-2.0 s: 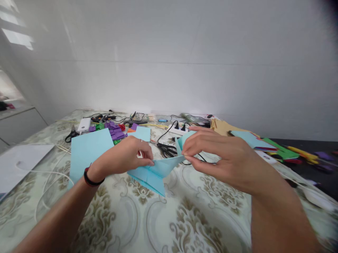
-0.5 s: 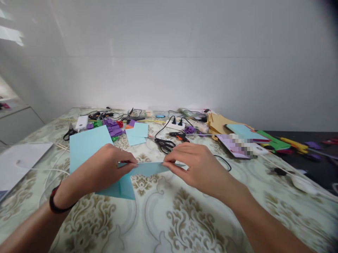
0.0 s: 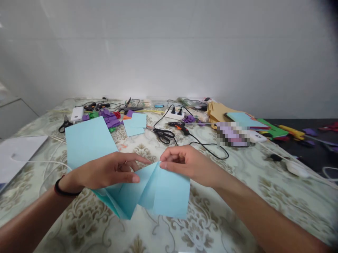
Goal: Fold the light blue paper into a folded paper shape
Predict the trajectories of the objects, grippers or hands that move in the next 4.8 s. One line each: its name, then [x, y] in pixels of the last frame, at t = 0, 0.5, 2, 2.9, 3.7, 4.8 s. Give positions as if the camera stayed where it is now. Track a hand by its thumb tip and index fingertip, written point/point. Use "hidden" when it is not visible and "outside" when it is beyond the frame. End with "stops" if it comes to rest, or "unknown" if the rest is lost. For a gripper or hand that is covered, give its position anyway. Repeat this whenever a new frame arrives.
folded light blue paper: [149, 188] [156, 200] [148, 182] [157, 173] [157, 168] [157, 160]
left hand: [138, 178]/[150, 166] [134, 247]/[152, 195] [134, 197]/[145, 178] [131, 181]/[143, 174] [129, 177]/[141, 167] [137, 181]/[156, 177]
right hand: [158, 168]/[162, 169] [167, 182]/[168, 185] [178, 224]/[155, 194] unknown

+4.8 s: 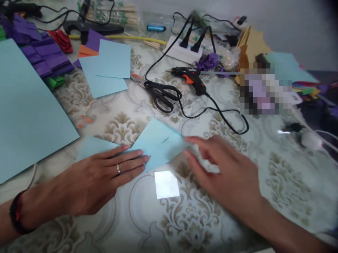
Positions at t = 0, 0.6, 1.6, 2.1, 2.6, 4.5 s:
folded light blue paper: [147, 144] [141, 156] [145, 147] [147, 145] [145, 155] [152, 182]
left hand: [114, 181]/[144, 173] [110, 175]/[135, 163] [121, 182]/[150, 172] [126, 182]/[150, 171] [125, 180]/[147, 167] [124, 195]/[133, 193]
right hand: [182, 152]/[181, 140] [159, 184]/[147, 168] [169, 180]/[161, 162] [187, 170]/[179, 152] [173, 152]/[173, 155] [183, 190]/[169, 182]

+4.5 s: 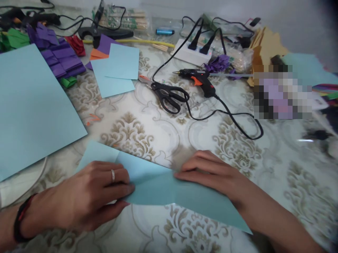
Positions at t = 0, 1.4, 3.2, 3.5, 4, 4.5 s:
folded light blue paper: [156, 183] [154, 158] hidden hidden hidden hidden
left hand: [127, 194]/[136, 192] [130, 181]/[146, 162] unknown
right hand: [189, 194]/[173, 184] [184, 165]/[185, 162] unknown

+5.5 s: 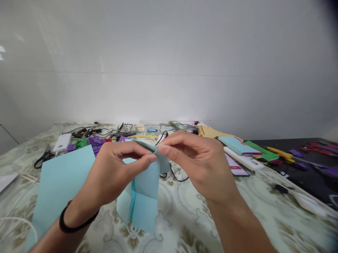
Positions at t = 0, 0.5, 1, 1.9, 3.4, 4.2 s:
folded light blue paper: [146, 184] [148, 185] [149, 176] [153, 171] [154, 164] [154, 164]
left hand: [154, 156]/[155, 162] [154, 154]/[154, 162] [152, 152]/[156, 157] [146, 147]/[148, 161] [153, 152]/[151, 158] [151, 153]/[149, 159]
right hand: [159, 145]/[159, 152] [158, 145]/[160, 152] [159, 143]/[175, 161] [160, 138]/[168, 150] [157, 143]/[172, 158] [156, 145]/[169, 157]

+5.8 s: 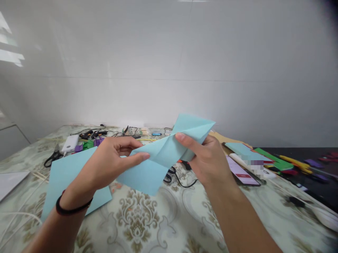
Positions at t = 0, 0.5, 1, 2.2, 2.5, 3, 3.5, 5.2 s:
folded light blue paper: [164, 155] [155, 162] [149, 171] [148, 185] [149, 186] [144, 182] [126, 176] [156, 215]
left hand: [149, 153]/[147, 155] [151, 156]/[149, 160] [154, 154]/[139, 167] [159, 154]/[153, 162] [159, 157]/[153, 164] [140, 167]/[141, 162] [140, 204]/[140, 204] [122, 220]/[126, 223]
right hand: [174, 133]/[183, 143] [164, 140]/[165, 149] [162, 141]/[167, 155] [161, 146]/[162, 156] [165, 142]/[164, 151] [166, 187]/[172, 191] [132, 224]/[139, 225] [150, 184]/[144, 186]

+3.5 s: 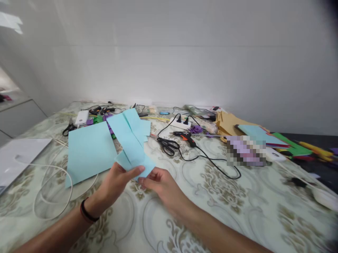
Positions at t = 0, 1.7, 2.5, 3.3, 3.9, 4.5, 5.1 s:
folded light blue paper: [132, 144] [157, 175] [156, 202] [127, 156] [125, 156] [133, 155] [142, 146]
left hand: [144, 166]/[144, 166] [128, 176]/[132, 179] [129, 191]/[143, 184] [130, 170]/[130, 175] [131, 169]/[131, 165] [131, 168]/[135, 170] [135, 172]/[133, 175]
right hand: [136, 178]/[142, 180] [154, 151]/[148, 153] [146, 185]/[147, 192] [133, 171]/[135, 171] [129, 159]/[138, 171] [131, 161]/[140, 170] [142, 149]/[148, 159]

